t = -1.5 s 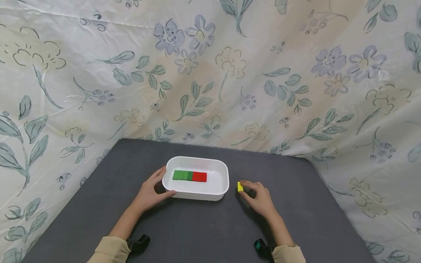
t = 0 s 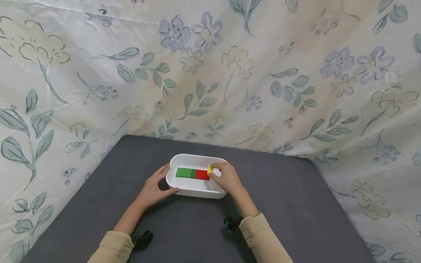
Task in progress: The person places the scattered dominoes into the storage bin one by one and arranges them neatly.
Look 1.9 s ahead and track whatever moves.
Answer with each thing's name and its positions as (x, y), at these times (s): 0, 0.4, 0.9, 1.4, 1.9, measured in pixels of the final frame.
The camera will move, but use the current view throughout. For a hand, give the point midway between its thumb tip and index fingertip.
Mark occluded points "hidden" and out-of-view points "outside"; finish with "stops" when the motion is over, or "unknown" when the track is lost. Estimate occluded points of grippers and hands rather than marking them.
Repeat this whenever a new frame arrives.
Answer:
yellow domino: (210, 169) (209, 175) stops
right hand: (210, 172) (211, 177) (212, 182) stops

